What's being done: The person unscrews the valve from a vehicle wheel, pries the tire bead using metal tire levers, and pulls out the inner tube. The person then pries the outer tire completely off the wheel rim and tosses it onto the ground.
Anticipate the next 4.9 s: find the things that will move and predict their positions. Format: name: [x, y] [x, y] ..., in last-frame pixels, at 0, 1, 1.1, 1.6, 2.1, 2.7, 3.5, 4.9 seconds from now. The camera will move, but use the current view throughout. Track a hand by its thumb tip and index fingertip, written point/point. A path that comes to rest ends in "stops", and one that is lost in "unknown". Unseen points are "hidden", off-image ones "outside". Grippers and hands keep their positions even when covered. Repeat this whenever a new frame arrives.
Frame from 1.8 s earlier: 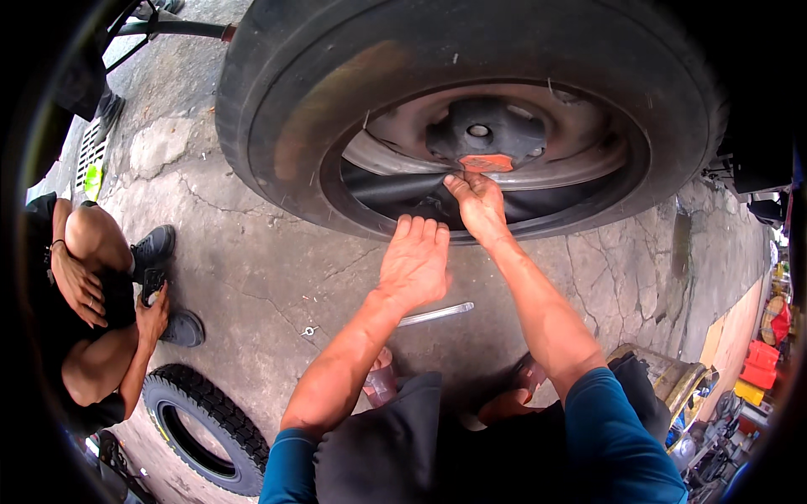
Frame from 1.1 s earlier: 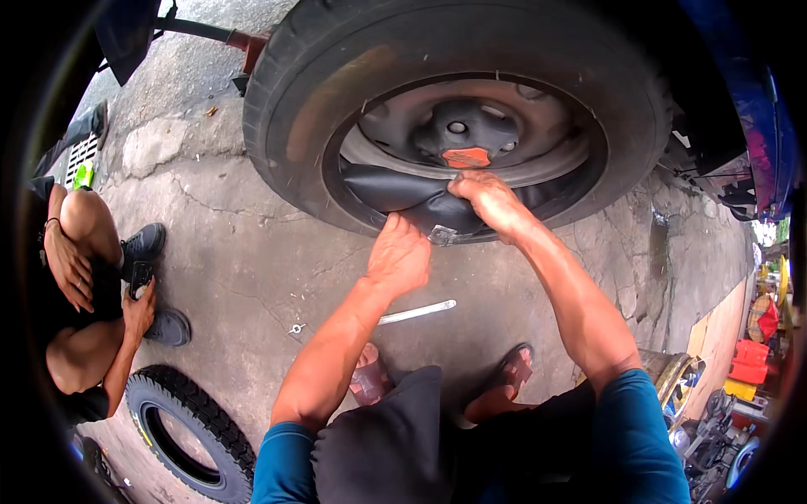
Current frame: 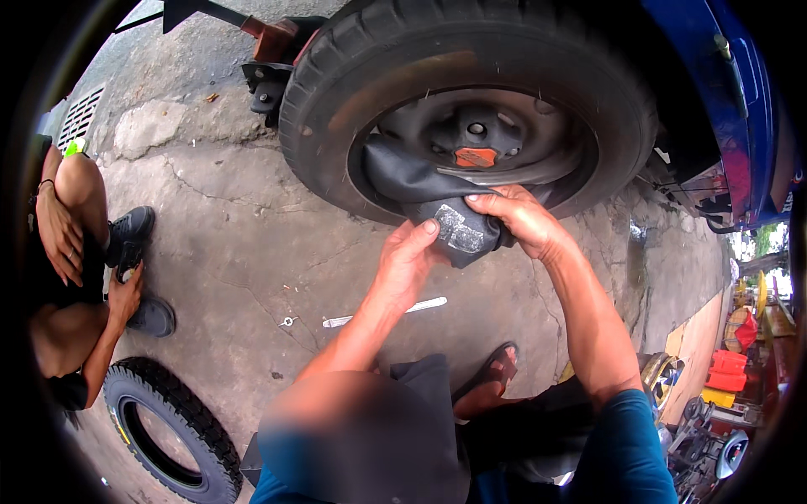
black rubber inner tube: [448, 217] [435, 214] [432, 226] [474, 259] [474, 252] [417, 306] [419, 298] [465, 259]
worn black tire: [467, 116] [467, 116] [467, 116] [467, 116] [467, 116] [467, 116] [467, 116] [484, 109]
left hand: [437, 225]/[446, 213] [433, 228]/[433, 213] [426, 245]/[426, 232] [422, 179]/[486, 153] [533, 274]/[531, 261] [326, 191]/[331, 203] [378, 201]/[374, 204] [434, 214]/[442, 197]
right hand: [472, 196]/[459, 199] [441, 204]/[450, 170] [400, 194]/[422, 171] [492, 373]/[482, 361] [545, 171]/[535, 166] [484, 305]/[469, 302] [464, 267]/[460, 270] [403, 230]/[406, 198]

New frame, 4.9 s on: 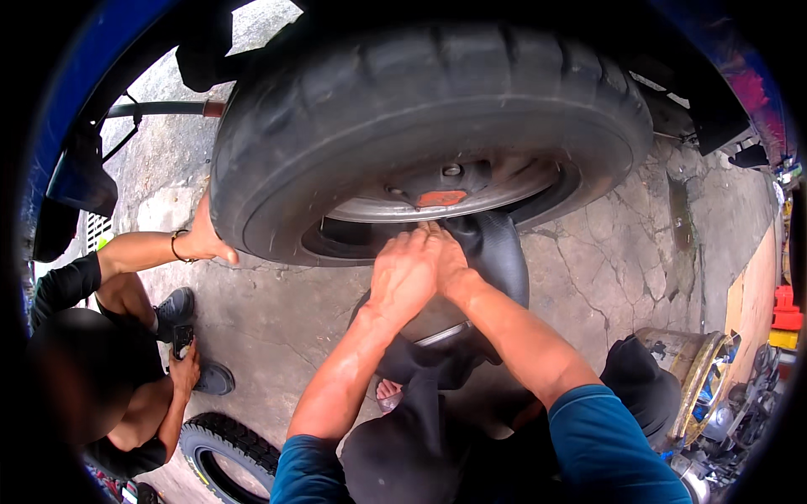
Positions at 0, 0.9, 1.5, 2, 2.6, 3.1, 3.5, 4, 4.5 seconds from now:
black rubber inner tube: [485, 277] [473, 297] [453, 305] [460, 293] [322, 279] [342, 335] [344, 344] [348, 339] [350, 320]
left hand: [430, 252]/[433, 234] [425, 206]/[421, 217] [437, 203]/[424, 209] [433, 253]/[413, 234] [238, 412]/[226, 401] [284, 446]/[275, 437] [288, 433]/[278, 425] [297, 428]/[290, 428] [309, 410]/[300, 398]
right hand: [417, 262]/[413, 229] [429, 250]/[428, 223] [497, 242]/[512, 246] [528, 359]/[518, 351] [381, 265]/[389, 156] unknown

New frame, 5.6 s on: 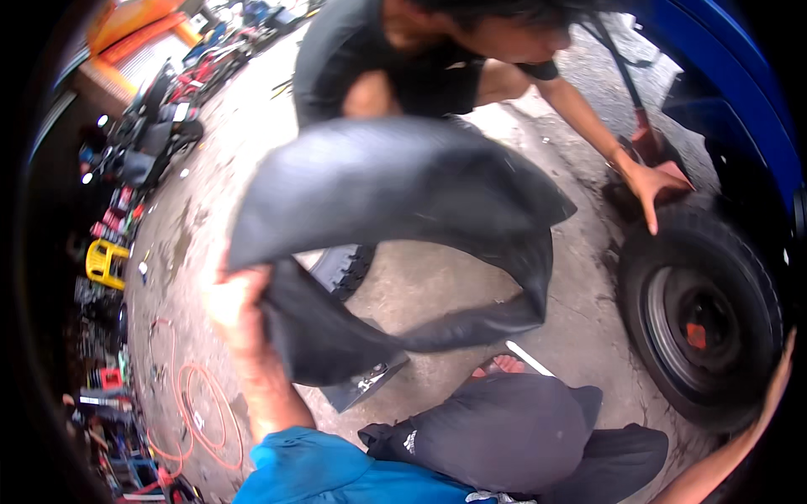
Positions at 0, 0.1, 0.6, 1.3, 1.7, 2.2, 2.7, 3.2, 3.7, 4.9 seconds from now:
black rubber inner tube: [397, 239] [236, 240] [259, 347] stops
worn black tire: [700, 318] [700, 318] [700, 318] [700, 318] [700, 318] [700, 318] [700, 318] [684, 316] [676, 312] [682, 310]
metal tire lever: [530, 359] [530, 359] [530, 359] [528, 355] [549, 310] [562, 224] [602, 188] hidden hidden hidden
left hand: [257, 269]/[247, 239] [99, 299]/[99, 277] [199, 385]/[199, 389] [495, 345]/[492, 343] [553, 304]/[551, 305] [533, 212]/[537, 213] [592, 173]/[597, 178] [607, 180]/[607, 189] [584, 169]/[576, 175] [570, 200]/[553, 195]

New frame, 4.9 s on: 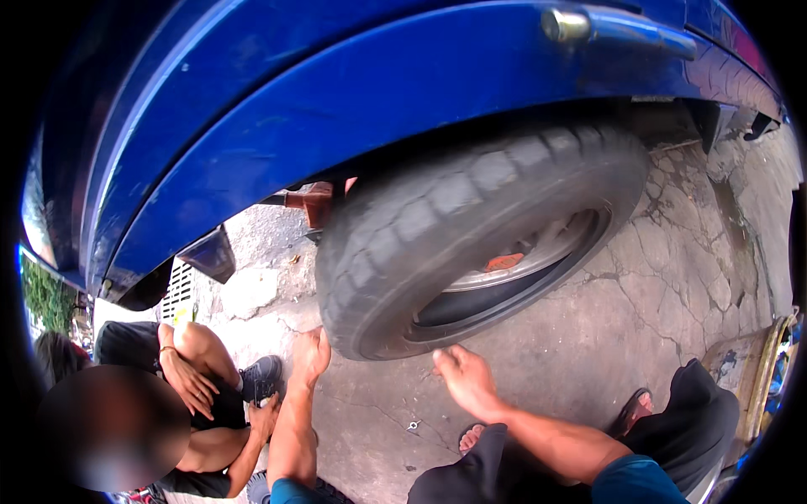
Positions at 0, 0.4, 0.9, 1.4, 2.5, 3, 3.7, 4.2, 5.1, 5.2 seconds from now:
worn black tire: [482, 242] [512, 256] [475, 299] [489, 295] [480, 311] [484, 314] [503, 304] [508, 308] [529, 354] [549, 338]
metal tire lever: hidden [306, 337] [368, 311] [446, 313] [508, 314] [512, 313] [398, 322] [408, 318] [501, 350] [516, 365]
left hand: [332, 327]/[327, 335] [304, 361]/[295, 379] [343, 355]/[346, 383] [491, 377]/[411, 359] [531, 366]/[507, 402] [537, 367]/[495, 403] [444, 379]/[414, 380] [450, 354]/[403, 353] [530, 425]/[484, 430] [540, 455]/[523, 448]
right hand: [436, 354]/[442, 364] [388, 310]/[397, 237] [489, 275]/[502, 190] [467, 225]/[502, 187] [488, 246]/[481, 202] [498, 270]/[487, 234] [514, 268]/[501, 232] [482, 273]/[517, 249] [530, 356]/[558, 331] [547, 401]/[572, 386]

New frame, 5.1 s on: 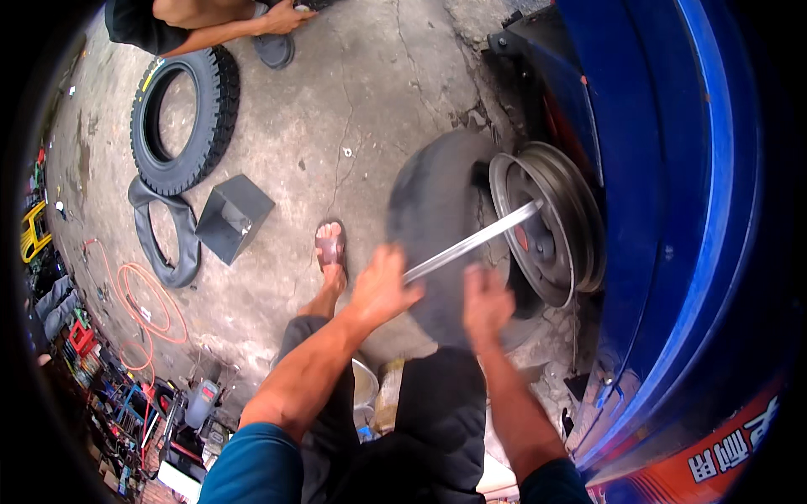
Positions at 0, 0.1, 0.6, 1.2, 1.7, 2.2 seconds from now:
worn black tire: [454, 239] [463, 244] [456, 235] [260, 254] [42, 257] [41, 265]
metal tire lever: [469, 243] [451, 243] [318, 275] [243, 398] [214, 432] [145, 377]
left hand: [415, 279]/[401, 245] [385, 286]/[386, 270] [330, 365]/[332, 360] [275, 437]/[284, 437] [239, 459]/[249, 459] [158, 406]/[170, 409]
right hand: [467, 265]/[481, 273] [424, 271]/[434, 281] [487, 231]/[462, 237] [120, 309]/[183, 279] unknown

